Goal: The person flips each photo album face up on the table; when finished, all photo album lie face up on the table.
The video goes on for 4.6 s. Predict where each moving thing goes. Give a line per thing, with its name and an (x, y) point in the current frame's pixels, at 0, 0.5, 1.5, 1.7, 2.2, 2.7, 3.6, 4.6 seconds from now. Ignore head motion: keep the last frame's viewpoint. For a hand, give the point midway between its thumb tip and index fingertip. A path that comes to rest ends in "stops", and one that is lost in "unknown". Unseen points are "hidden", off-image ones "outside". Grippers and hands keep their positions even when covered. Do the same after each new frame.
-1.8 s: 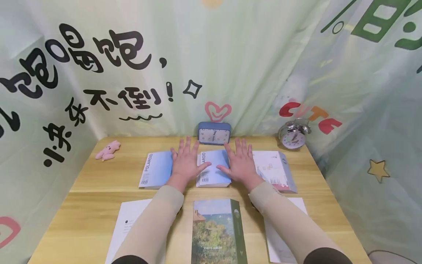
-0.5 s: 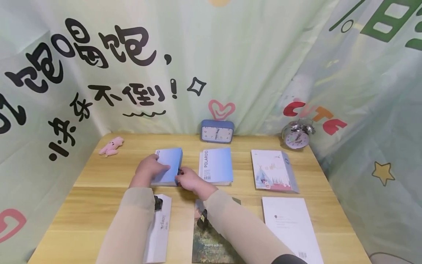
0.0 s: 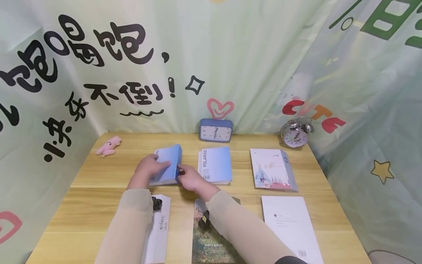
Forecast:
blue Polaroid photo album: (167, 165) (173, 160) (173, 158) (173, 158) (172, 158) (171, 159) (165, 162) (160, 165)
left hand: (165, 159) (169, 158) (173, 152) (172, 148) (174, 148) (170, 149) (158, 157) (174, 154)
right hand: (181, 171) (181, 165) (180, 163) (180, 163) (179, 166) (177, 168) (179, 169) (201, 156)

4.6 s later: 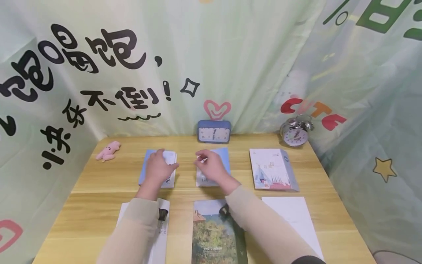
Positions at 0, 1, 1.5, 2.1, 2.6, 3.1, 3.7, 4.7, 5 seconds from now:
blue Polaroid photo album: (214, 167) (214, 167) (213, 167) (219, 165) (218, 165) stops
left hand: (172, 157) (207, 171) (210, 172) (217, 167) (215, 166) (221, 158) stops
right hand: (198, 158) (234, 167) (231, 167) (234, 162) (230, 162) (231, 162) (231, 163) (231, 165) (230, 167)

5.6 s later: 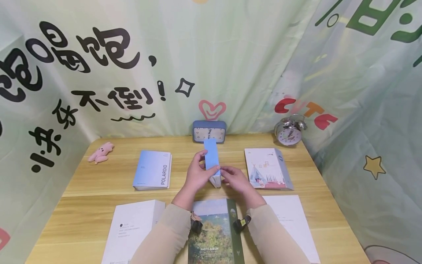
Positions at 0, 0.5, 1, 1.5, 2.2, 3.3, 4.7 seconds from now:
blue Polaroid photo album: (212, 161) (211, 163) (210, 169) stops
pastel illustrated photo album: (268, 169) (268, 169) (268, 169) (268, 169) (267, 169) (273, 162) (266, 160)
left hand: (216, 159) (214, 160) (205, 171) (205, 170) (252, 170) (272, 181) (274, 161)
right hand: (224, 170) (223, 170) (222, 174) (222, 173) (278, 165) (290, 163) (280, 160)

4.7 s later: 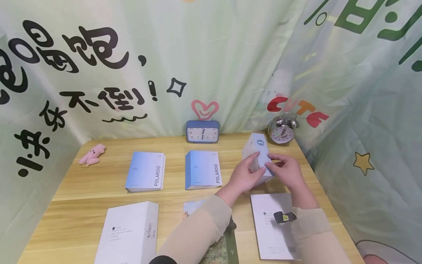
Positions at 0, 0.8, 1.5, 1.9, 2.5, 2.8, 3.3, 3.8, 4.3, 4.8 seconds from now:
pastel illustrated photo album: (258, 159) (257, 158) (260, 157) (260, 157) (258, 161) (258, 167) stops
left hand: (266, 160) (262, 159) (263, 159) (261, 159) (260, 163) (258, 175) (253, 175) (197, 174) (112, 223) (126, 229)
right hand: (272, 159) (272, 159) (274, 162) (274, 166) (275, 171) (273, 178) (271, 178) (232, 184) (165, 226) (152, 233)

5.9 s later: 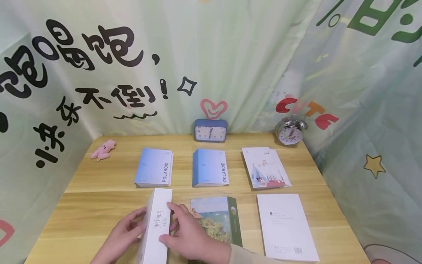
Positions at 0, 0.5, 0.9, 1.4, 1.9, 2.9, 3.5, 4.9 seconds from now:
white photo album with Chinese title: (156, 227) (155, 225) (150, 225) (146, 224) (146, 226) (138, 231) stops
left hand: (149, 217) (158, 212) (154, 213) (150, 212) (146, 214) (131, 220) (190, 215) (220, 217)
right hand: (165, 220) (165, 218) (161, 217) (160, 219) (162, 225) (170, 232) (231, 213) (235, 208)

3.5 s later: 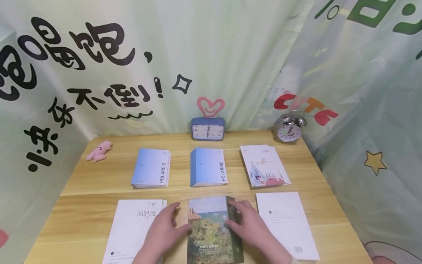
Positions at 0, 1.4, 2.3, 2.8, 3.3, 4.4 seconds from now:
left hand: (188, 216) (218, 218) (224, 218) (223, 217) (221, 217) (216, 216)

